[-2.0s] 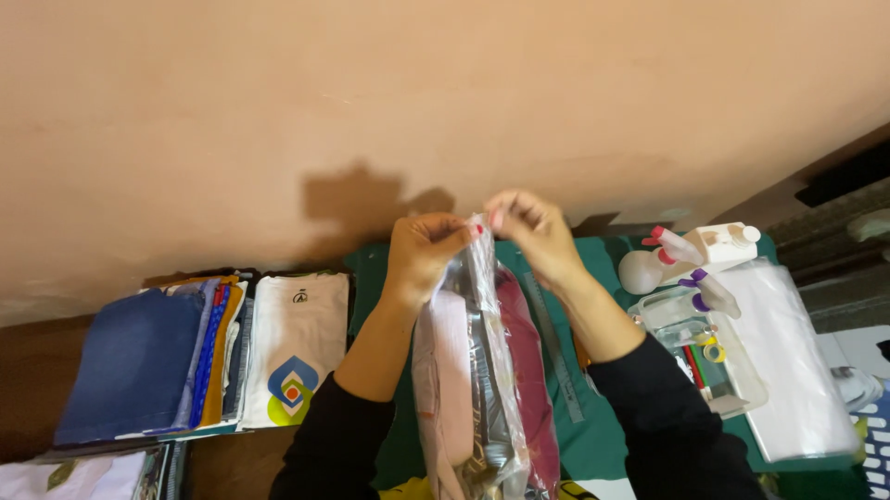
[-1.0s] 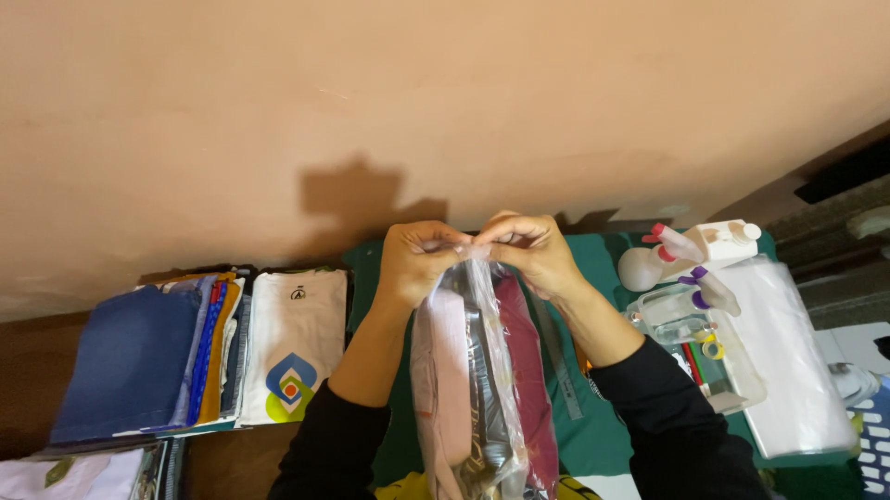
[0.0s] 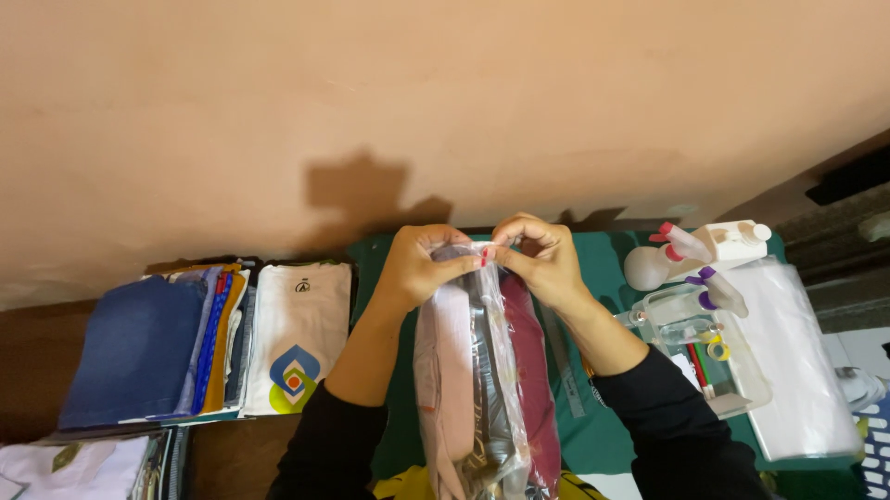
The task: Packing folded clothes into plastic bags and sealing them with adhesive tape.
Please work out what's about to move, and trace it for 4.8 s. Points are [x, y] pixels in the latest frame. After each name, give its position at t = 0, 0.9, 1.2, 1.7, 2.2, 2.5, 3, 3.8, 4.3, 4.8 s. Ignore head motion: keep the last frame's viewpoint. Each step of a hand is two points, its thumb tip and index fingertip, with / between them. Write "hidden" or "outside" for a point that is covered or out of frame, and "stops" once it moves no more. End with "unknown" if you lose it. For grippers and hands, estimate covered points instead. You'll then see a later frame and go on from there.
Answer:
left hand: [477, 266]/[471, 254] [462, 258]/[467, 259] [462, 251]/[465, 241] [479, 256]/[465, 224] [472, 234]/[470, 230] [472, 238]/[467, 231] [461, 259]/[466, 256] [474, 272]/[469, 265] [468, 263]/[470, 260] [462, 273]/[466, 265]
right hand: [490, 254]/[495, 249] [494, 255]/[495, 251] [500, 268]/[494, 245] [485, 231]/[485, 229] [498, 206]/[495, 201] [482, 258]/[478, 248] [493, 260]/[486, 259] [486, 264]/[490, 259] stops

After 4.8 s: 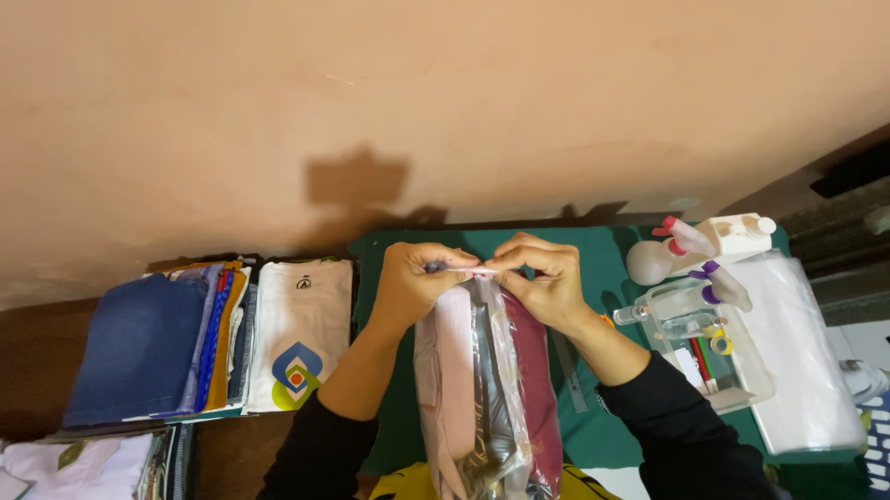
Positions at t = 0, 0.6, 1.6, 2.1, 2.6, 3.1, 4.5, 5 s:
clear plastic bag of folded clothes: [487, 381] [489, 381] [493, 382] [495, 380] [514, 376] [532, 362] [528, 354] [529, 362]
left hand: [465, 272]/[469, 264] [456, 278]/[475, 272] [464, 295]/[473, 285] [471, 311]/[474, 294] [486, 300]/[486, 281] [490, 290]/[494, 273] [488, 279]/[490, 262] [487, 281]/[488, 264]
right hand: [491, 269]/[491, 263] [498, 274]/[492, 274] [509, 277]/[506, 278] [532, 292]/[519, 288] [593, 360]/[593, 352] [632, 340]/[633, 334] [624, 351]/[624, 348] [634, 355]/[632, 355]

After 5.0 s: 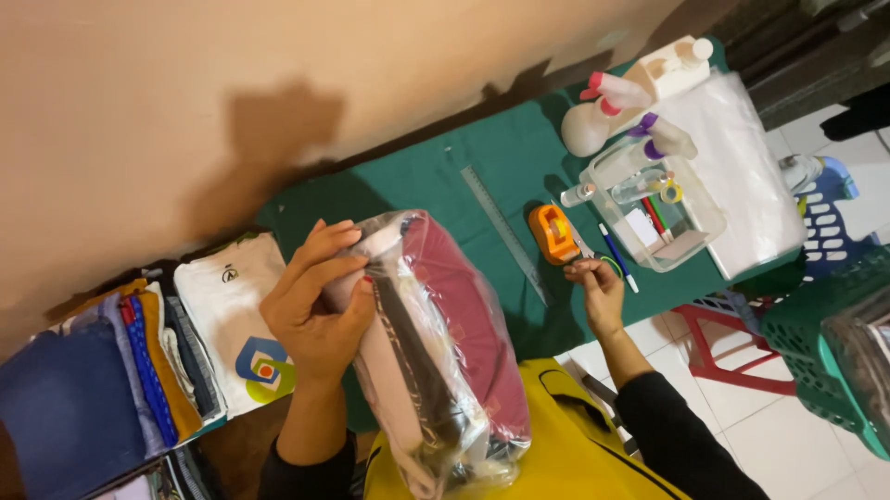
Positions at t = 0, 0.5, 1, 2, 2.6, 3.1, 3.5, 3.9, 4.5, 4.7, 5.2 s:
clear plastic bag of folded clothes: [434, 353] [428, 361] [408, 372] [388, 366] [375, 367] [377, 359] stops
strip of clear adhesive tape: [576, 265] [538, 255] [470, 268] [375, 253] [365, 245] [356, 241] [359, 232] [363, 230] [354, 230] hidden hidden
left hand: [365, 276]/[357, 258] [370, 279]/[359, 265] [367, 291]/[352, 274] [354, 286]/[336, 269] [339, 276]/[333, 249] [352, 251]/[351, 244] [350, 246]/[344, 238] [349, 247]/[344, 237] [349, 245]/[342, 235] [346, 244]/[340, 234] [342, 245]/[335, 235]
right hand: [583, 263]/[581, 264] [544, 254]/[545, 240] [486, 270]/[477, 250] [387, 250]/[380, 251] [387, 245]/[370, 245] [392, 234]/[374, 230] [388, 246]/[346, 218] [373, 237]/[335, 209] [363, 233]/[338, 203] [357, 239]/[340, 224] [354, 244]/[337, 226]

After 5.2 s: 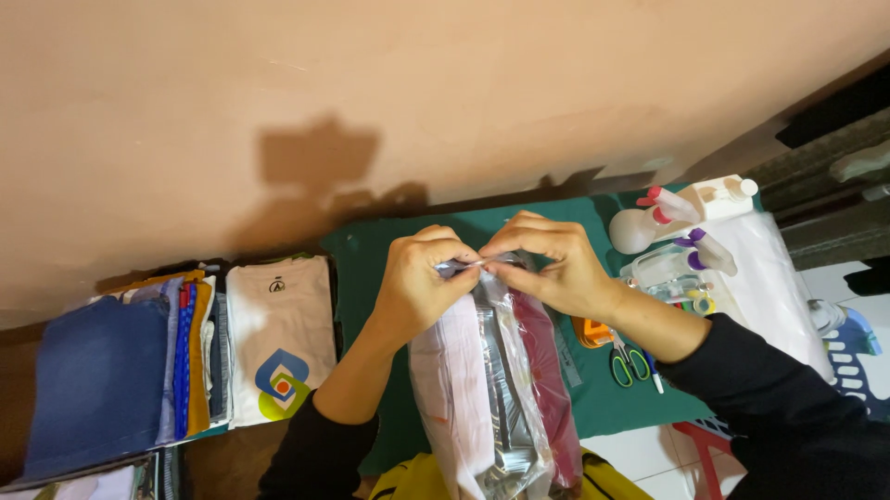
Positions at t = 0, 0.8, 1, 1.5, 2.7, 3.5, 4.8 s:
clear plastic bag of folded clothes: [494, 375] [493, 375] [493, 375] [494, 375] [494, 393] [492, 399] [507, 416]
left hand: [477, 271]/[475, 260] [477, 269]/[472, 258] [478, 268]/[473, 260] [480, 271]/[478, 262] [469, 312]/[474, 288] [486, 329]/[474, 303] [479, 339]/[477, 318]
right hand: [494, 271]/[488, 253] [500, 264]/[486, 255] [495, 273]/[485, 260] [518, 241]/[498, 236] [492, 305]/[492, 296] [491, 316]/[491, 307] [506, 377]/[506, 326]

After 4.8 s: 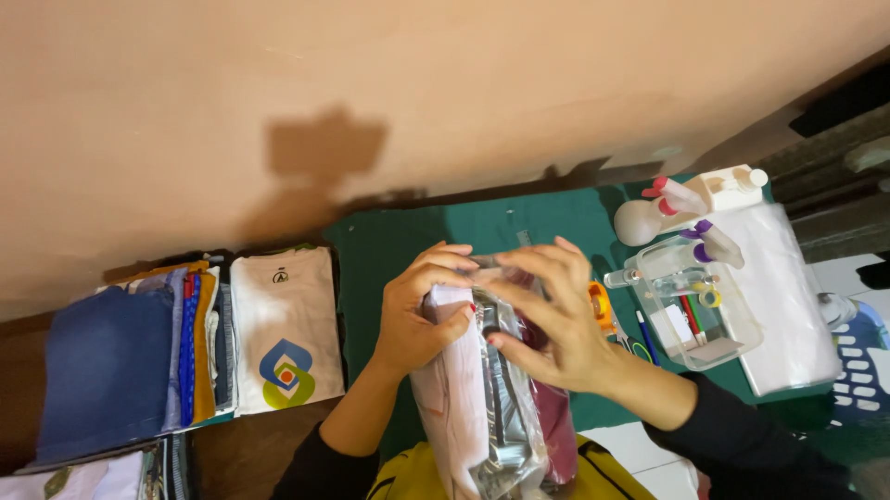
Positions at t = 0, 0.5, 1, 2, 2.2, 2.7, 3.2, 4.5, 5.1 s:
clear plastic bag of folded clothes: [494, 378] [501, 379] [484, 346] [481, 382] [479, 379] [475, 380] stops
left hand: [468, 306]/[465, 285] [467, 339]/[490, 311] [488, 484]/[498, 423] [502, 487]/[504, 483] [503, 480]/[500, 493] [491, 473]/[520, 461] [492, 460]/[510, 452] [510, 487]/[504, 488] [500, 466]/[480, 463]
right hand: [493, 340]/[492, 290] [518, 385]/[501, 362] [556, 477]/[550, 456] [558, 471]/[553, 471] outside/[529, 497] outside [510, 466]/[524, 460] [531, 473]/[531, 471] [522, 459]/[521, 459]

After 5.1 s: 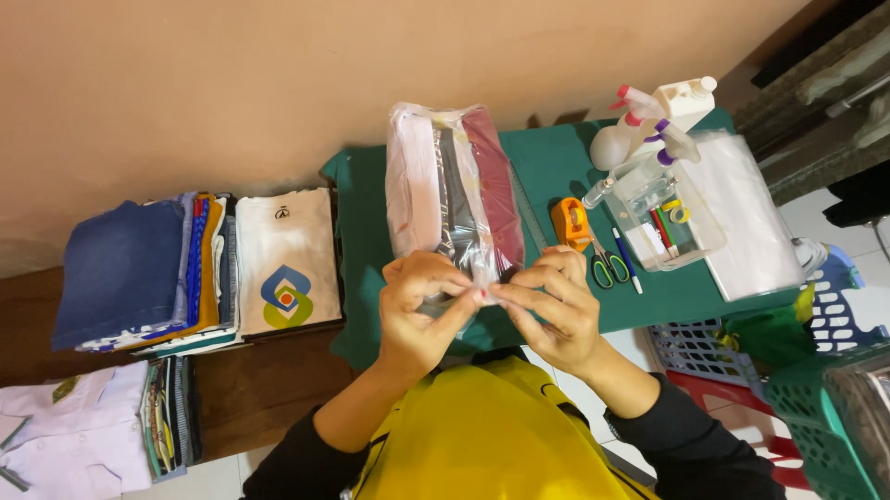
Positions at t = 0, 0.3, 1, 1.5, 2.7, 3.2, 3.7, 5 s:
clear plastic bag of folded clothes: [455, 208] [455, 208] [460, 208] [462, 206] [462, 198] [471, 196] [475, 188] [487, 179]
left hand: [481, 296]/[461, 285] [482, 308]/[489, 274] [482, 303]/[488, 292] [486, 301]/[485, 287] [478, 267]/[458, 271] [478, 259]/[472, 237] [476, 257]/[470, 233] [485, 254]/[478, 228]
right hand: [502, 302]/[499, 288] [509, 305]/[501, 291] [508, 303]/[498, 283] [503, 297]/[501, 280] [497, 258]/[514, 258] [514, 260]/[530, 253] [615, 224]/[613, 225] [588, 245]/[586, 248]

